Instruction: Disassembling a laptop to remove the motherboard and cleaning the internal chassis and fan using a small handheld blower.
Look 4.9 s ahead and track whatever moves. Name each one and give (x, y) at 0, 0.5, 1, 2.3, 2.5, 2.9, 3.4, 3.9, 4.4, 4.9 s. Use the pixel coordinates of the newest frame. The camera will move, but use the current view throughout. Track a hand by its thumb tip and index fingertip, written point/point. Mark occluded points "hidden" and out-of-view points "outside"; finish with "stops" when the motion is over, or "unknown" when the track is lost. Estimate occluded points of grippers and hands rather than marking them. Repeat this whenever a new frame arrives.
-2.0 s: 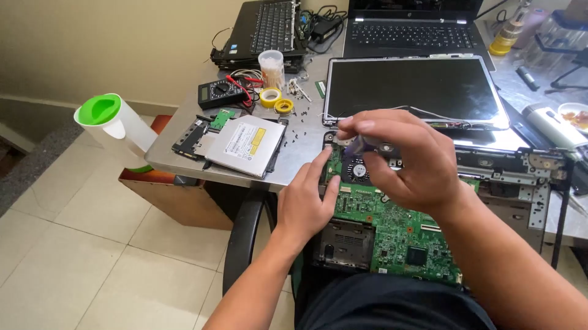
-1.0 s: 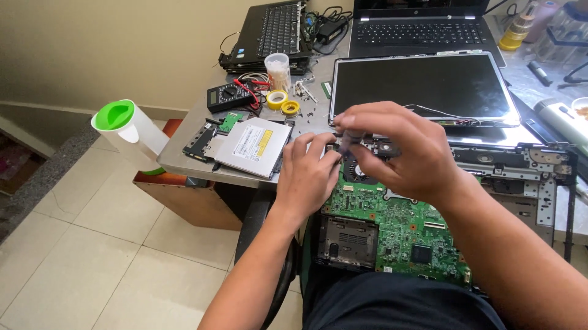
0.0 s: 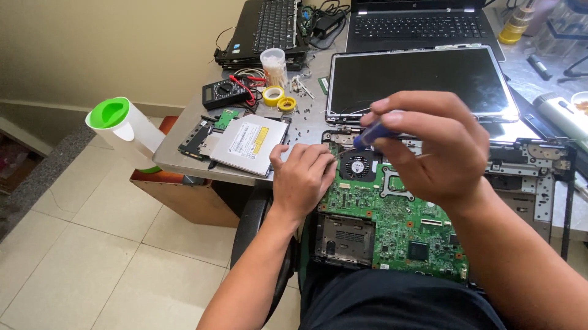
blue-handled screwdriver: (369, 137) (457, 146) (475, 151) (538, 194) (562, 233) (565, 230) (533, 213) (340, 165) (335, 165) (330, 164)
left hand: (334, 158)/(332, 161) (325, 154)/(327, 167) (336, 155)/(325, 159) (325, 192)/(322, 157) (328, 196)/(327, 160) (327, 172)/(329, 165) (324, 176)/(311, 141) (322, 178)/(309, 147) (320, 177)/(312, 147) (321, 179)/(316, 149)
right hand: (381, 140)/(390, 122) (480, 138)/(502, 120) (508, 135)/(538, 125) outside/(580, 169) outside/(583, 190) outside (565, 146)/(542, 165) (336, 178)/(342, 163) (329, 172)/(335, 162) (325, 173)/(332, 162)

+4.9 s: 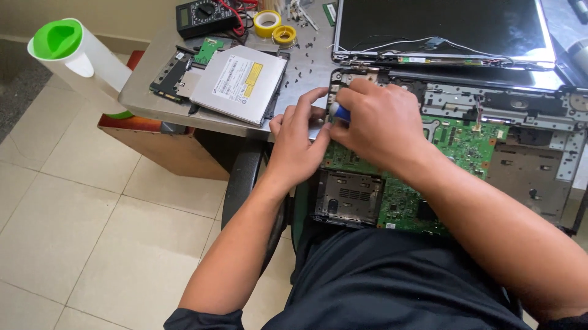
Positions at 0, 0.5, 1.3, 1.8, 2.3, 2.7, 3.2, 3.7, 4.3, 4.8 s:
blue-handled screwdriver: (342, 112) (341, 111) (345, 111) (343, 111) (343, 111) (342, 111) (342, 113) (344, 114) (349, 114) (374, 109)
right hand: (336, 122)/(344, 109) (339, 118)/(347, 116) (342, 117)/(349, 116) (341, 114)/(346, 117) (341, 117)/(346, 113) (338, 118)/(345, 113) (339, 120)/(346, 113) (337, 123)/(349, 115) (342, 120)/(354, 115) (362, 123)/(367, 108)

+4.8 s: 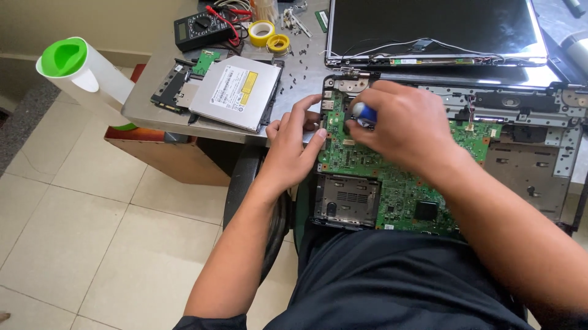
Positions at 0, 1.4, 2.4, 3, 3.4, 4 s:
blue-handled screwdriver: (366, 114) (530, 191) (508, 180) (510, 183) (494, 186) (509, 187)
green laptop motherboard: (406, 183) (426, 168) (415, 167) (414, 170) (415, 170) (419, 169)
left hand: (323, 134)/(319, 98) (334, 124)/(344, 113) (322, 123)/(342, 102) (325, 147)/(337, 110) (326, 142)/(340, 114) (329, 141)/(342, 113)
right hand: (355, 128)/(359, 113) (492, 178)/(487, 170) (476, 173)/(490, 148) (469, 178)/(495, 156) (444, 198)/(488, 149) (465, 184)/(492, 148)

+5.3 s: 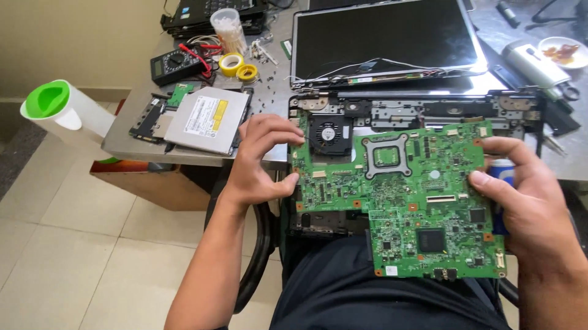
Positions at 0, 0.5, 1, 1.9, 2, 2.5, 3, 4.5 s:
blue-handled screwdriver: (501, 197) (571, 184) outside (518, 207) (519, 200) (517, 176) (542, 158) (497, 143)
green laptop motherboard: (404, 192) (442, 182) (432, 198) (427, 131) (430, 120) (416, 117) (417, 127) (381, 127)
left hand: (294, 172)/(301, 146) (310, 187)/(301, 128) (302, 190)/(303, 161) (281, 126)/(304, 111) (284, 135)/(308, 106) (308, 149)/(303, 110) (311, 154)/(307, 115) (287, 136)/(298, 131)
right hand: (474, 176)/(482, 146) (531, 182)/(536, 147) (549, 215)/(541, 193) (498, 154)/(520, 104) (505, 144)/(535, 94) (488, 138)/(519, 85) (491, 151)/(519, 109) (454, 139)/(453, 125)

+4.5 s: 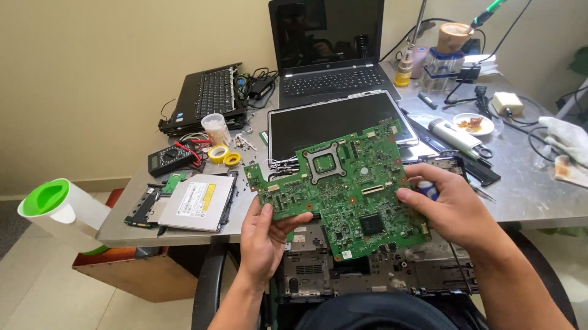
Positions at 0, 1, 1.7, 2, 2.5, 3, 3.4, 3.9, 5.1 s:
blue-handled screwdriver: (430, 194) (437, 201) (428, 202) (430, 203) (430, 202) (430, 202) (431, 204) (544, 225) (580, 248)
green laptop motherboard: (342, 191) (347, 193) (351, 199) (352, 197) (352, 196) (352, 197) (352, 199) (488, 140) (569, 171)
left hand: (268, 206)/(276, 201) (264, 212)/(266, 226) (267, 240)/(295, 204) (264, 240)/(293, 200) (263, 237)/(291, 197) (263, 236)/(293, 198) (262, 234)/(290, 199) (253, 204)/(258, 182) (293, 204)/(268, 178)
right hand: (399, 194)/(397, 183) (409, 196)/(408, 180) (404, 199)/(400, 190) (406, 199)/(405, 189) (407, 198)/(405, 189) (407, 199)/(406, 188) (407, 201)/(404, 190) (542, 165)/(546, 165) outside

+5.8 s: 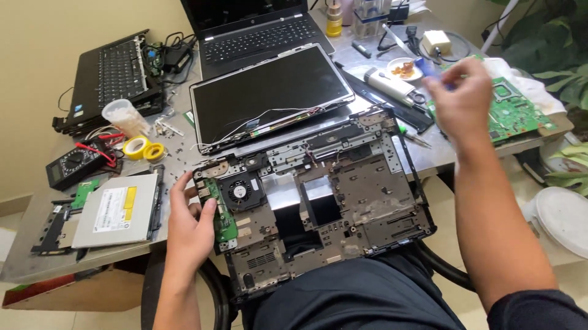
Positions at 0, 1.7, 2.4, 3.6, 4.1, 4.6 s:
white handheld blower: (391, 86) (349, 105) (316, 183) (231, 241) (231, 233) (231, 236)
left hand: (210, 200)/(190, 172) (194, 199)/(187, 174) stops
right hand: (427, 81)/(445, 79) (375, 112)/(367, 98) (328, 181)/(340, 156) (262, 252)/(250, 224) (261, 244)/(257, 221) (266, 245)/(257, 226)

